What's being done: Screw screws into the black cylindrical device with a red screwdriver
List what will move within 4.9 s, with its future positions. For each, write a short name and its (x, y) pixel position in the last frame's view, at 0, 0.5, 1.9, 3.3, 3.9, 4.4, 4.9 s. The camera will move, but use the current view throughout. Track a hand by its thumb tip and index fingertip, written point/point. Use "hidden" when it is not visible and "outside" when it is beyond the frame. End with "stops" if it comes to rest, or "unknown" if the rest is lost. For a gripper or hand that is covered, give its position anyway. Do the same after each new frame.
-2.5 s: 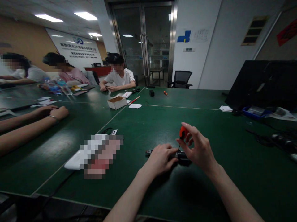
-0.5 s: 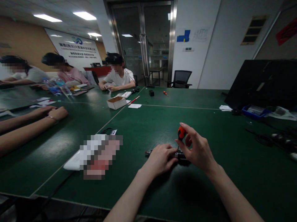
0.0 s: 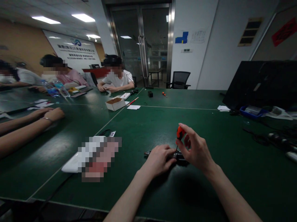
right hand: (180, 139)/(178, 124) (177, 135)/(176, 125) (175, 127)/(175, 125) (169, 132)/(175, 129) (169, 134)/(175, 128) (181, 134)/(174, 129) (172, 122)/(170, 125)

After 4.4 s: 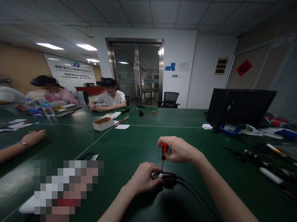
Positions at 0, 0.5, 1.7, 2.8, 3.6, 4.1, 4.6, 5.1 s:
right hand: (166, 155)/(159, 150) (157, 143)/(156, 147) (159, 140)/(162, 146) (156, 141)/(162, 144) (158, 139)/(157, 143) (162, 149)/(160, 144) (157, 142)/(157, 143) (163, 149)/(162, 143)

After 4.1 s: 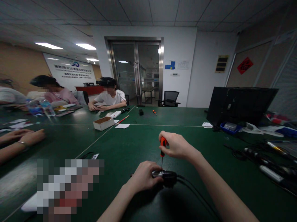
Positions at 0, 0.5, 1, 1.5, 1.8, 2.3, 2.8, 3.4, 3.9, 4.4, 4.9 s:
left hand: (162, 180)/(163, 175) (162, 180)/(163, 176) (161, 180)/(162, 177) (161, 179)/(162, 177) (162, 180)/(162, 176) (162, 179)/(162, 176) (161, 180)/(162, 177) (162, 179)/(162, 175) (161, 174)/(162, 176) stops
right hand: (162, 148)/(160, 143) (157, 141)/(157, 142) (163, 148)/(162, 142) (159, 139)/(159, 140) (157, 147)/(162, 142) (159, 150)/(163, 147) (157, 144)/(164, 143) (156, 144)/(162, 145) (160, 148)/(155, 140) (158, 145)/(159, 142) (156, 147)/(161, 144)

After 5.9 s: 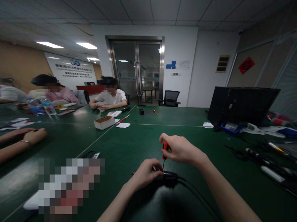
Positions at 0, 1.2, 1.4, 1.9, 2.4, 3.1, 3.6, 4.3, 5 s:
red and black screwdriver: (165, 150) (167, 151) (166, 150) (167, 149) (166, 150) (167, 149) (165, 145) (168, 168) (196, 155)
right hand: (164, 151)/(160, 145) (160, 151)/(164, 145) (163, 151)/(161, 143) (159, 146)/(163, 143) (158, 148)/(164, 143) (162, 147)/(163, 141) (165, 148)/(159, 144) (164, 172)/(163, 172) (192, 156)/(190, 159)

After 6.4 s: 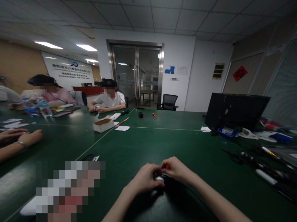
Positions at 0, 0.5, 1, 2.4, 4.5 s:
red and black screwdriver: (168, 166) (170, 165) (174, 172) (276, 190) hidden
black and silver cylindrical device with cord: (159, 179) (159, 180) (159, 179) (253, 175) (252, 175)
left hand: (162, 187)/(161, 178) (162, 186)/(161, 178) (163, 187)/(160, 180) (159, 175)/(162, 176) (167, 168)/(166, 172)
right hand: (162, 172)/(159, 172) (164, 166)/(164, 171) (166, 183)/(167, 180) (257, 180)/(259, 182) (166, 167)/(165, 171)

